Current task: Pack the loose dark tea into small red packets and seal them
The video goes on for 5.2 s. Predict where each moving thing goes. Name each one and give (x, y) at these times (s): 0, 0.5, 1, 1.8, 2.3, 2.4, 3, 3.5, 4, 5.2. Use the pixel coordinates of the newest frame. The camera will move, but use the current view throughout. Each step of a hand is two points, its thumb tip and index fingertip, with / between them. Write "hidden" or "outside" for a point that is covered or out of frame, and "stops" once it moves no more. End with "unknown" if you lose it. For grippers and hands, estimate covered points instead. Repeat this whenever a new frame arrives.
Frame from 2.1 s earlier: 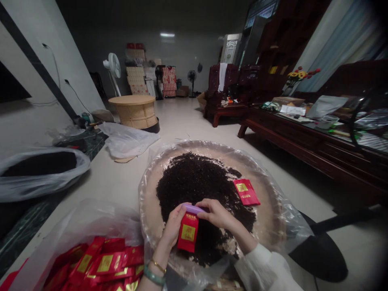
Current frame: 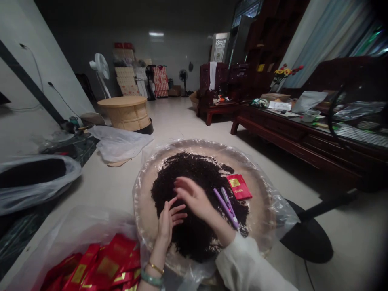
red tea packet with gold label: (239, 187) (236, 184) (232, 184) (189, 216) (189, 221) (189, 222) (191, 223) (191, 229) (190, 227) (162, 211)
left hand: (168, 201)/(176, 199) (173, 202)/(176, 202) (173, 202)/(177, 202) (189, 214)/(187, 214) (188, 215)/(187, 216) (188, 216)/(188, 217) (189, 219)/(192, 221) (187, 217)/(191, 218) (186, 235)/(191, 213) (168, 211)/(158, 203)
right hand: (179, 188)/(177, 180) (234, 192)/(235, 190) (231, 184)/(228, 181) (198, 209)/(194, 194) (198, 210)/(195, 212) (197, 213)/(193, 215) (196, 227)/(191, 234) (189, 226)/(186, 236) (188, 218)/(177, 227) (171, 252)/(163, 222)

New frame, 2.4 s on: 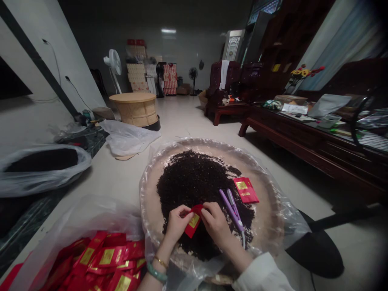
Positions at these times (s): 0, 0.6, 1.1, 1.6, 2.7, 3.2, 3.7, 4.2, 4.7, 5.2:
red tea packet with gold label: (194, 219) (196, 220) (195, 226) (195, 224) (168, 205) (169, 204) (169, 204) (182, 202) (188, 205) (185, 207)
left hand: (193, 213)/(193, 214) (194, 216)/(196, 219) (192, 214)/(196, 215) (189, 231)/(195, 211) (173, 206)/(163, 198) (172, 206)/(162, 198) (173, 206)/(163, 198) (186, 205)/(179, 194) (190, 208)/(186, 196) (190, 209)/(184, 196)
right hand: (202, 211)/(198, 212) (200, 225)/(195, 231) (193, 223)/(189, 232) (194, 215)/(181, 222) (174, 246)/(167, 217) (171, 243)/(168, 228) (181, 221)/(183, 214) (206, 179)/(204, 181) (212, 177)/(205, 176) (204, 180)/(188, 183)

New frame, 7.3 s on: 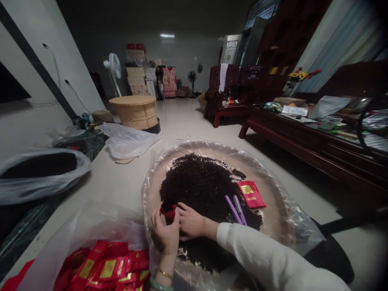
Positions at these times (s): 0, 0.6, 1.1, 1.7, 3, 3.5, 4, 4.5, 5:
red tea packet with gold label: (169, 213) (180, 214) (188, 214) (188, 214) (197, 216) (198, 221) (196, 218) (202, 223) (202, 231)
left hand: (174, 208)/(162, 204) (185, 210)/(176, 201) (192, 214)/(186, 203) (191, 215)/(185, 203) (204, 229)/(196, 204) (201, 228)/(197, 210) (204, 231)/(194, 208) (208, 238)/(205, 225) (208, 229)/(206, 221)

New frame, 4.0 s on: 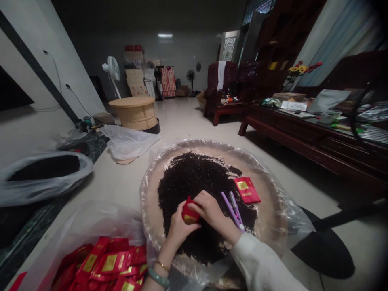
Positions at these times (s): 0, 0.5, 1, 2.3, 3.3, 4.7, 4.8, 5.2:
red tea packet with gold label: (190, 213) (195, 217) (195, 225) (191, 224) (191, 227) (197, 223) (196, 223) (194, 220)
left hand: (198, 225)/(188, 204) (200, 231)/(198, 220) (200, 222)/(200, 215) (193, 210)/(194, 212) (200, 232)/(197, 223) (203, 238)/(199, 208) (202, 236)/(197, 206) (201, 233)/(194, 204)
right hand: (187, 204)/(193, 210) (194, 199)/(201, 208) (194, 214)/(199, 219) (193, 207)/(192, 202) (180, 206)/(190, 211) (204, 220)/(200, 218) (205, 215)/(202, 214) (202, 214)/(195, 214)

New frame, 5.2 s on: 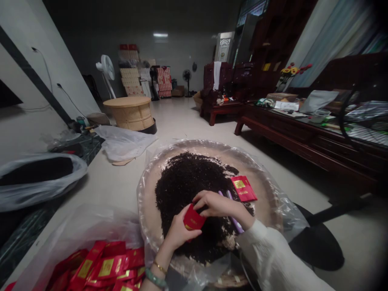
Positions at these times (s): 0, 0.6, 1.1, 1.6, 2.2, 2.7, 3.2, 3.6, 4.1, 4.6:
purple heat sealer: (230, 200) (230, 200) (230, 200) (230, 200) (231, 210) (230, 208) (196, 210) (193, 209) stops
red tea packet with gold label: (193, 221) (195, 223) (190, 222) (190, 228) (183, 222) (182, 221) (186, 226) (187, 231) (187, 232) (186, 235)
left hand: (199, 233)/(193, 204) (201, 235)/(197, 207) (198, 229)/(194, 217) (199, 230)/(195, 223) (192, 213)/(189, 208) (190, 212)/(187, 208) (198, 220)/(194, 216) (199, 221)/(195, 219) (199, 223)/(196, 218) (186, 207)/(191, 207)
right hand: (201, 215)/(193, 214) (205, 212)/(200, 210) (186, 215)/(191, 211) (177, 209)/(188, 208) (213, 195)/(219, 186) (228, 210)/(229, 202) (202, 219)/(196, 208) (199, 215)/(196, 214) (198, 217)/(193, 211) (190, 214)/(189, 213)

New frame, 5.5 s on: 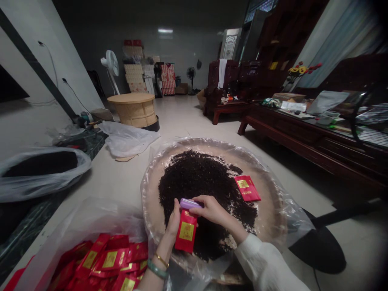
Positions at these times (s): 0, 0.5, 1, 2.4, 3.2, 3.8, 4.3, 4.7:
purple heat sealer: (193, 205) (228, 195) (233, 207) stops
red tea packet with gold label: (247, 188) (247, 188) (247, 188) (244, 182) (189, 203) stops
left hand: (177, 197)/(194, 207) (181, 199)/(195, 211) (184, 201)/(197, 216) (182, 198)/(187, 204) (188, 204)/(185, 201) (188, 205)/(186, 202) (188, 204)/(187, 203) (184, 201)/(185, 204)
right hand: (189, 210)/(188, 204) (224, 195)/(228, 192) (185, 212)/(191, 216) (245, 181)/(242, 183) (201, 196)/(198, 185) (201, 195)/(198, 186) (201, 198)/(197, 203) (195, 205)/(195, 207)

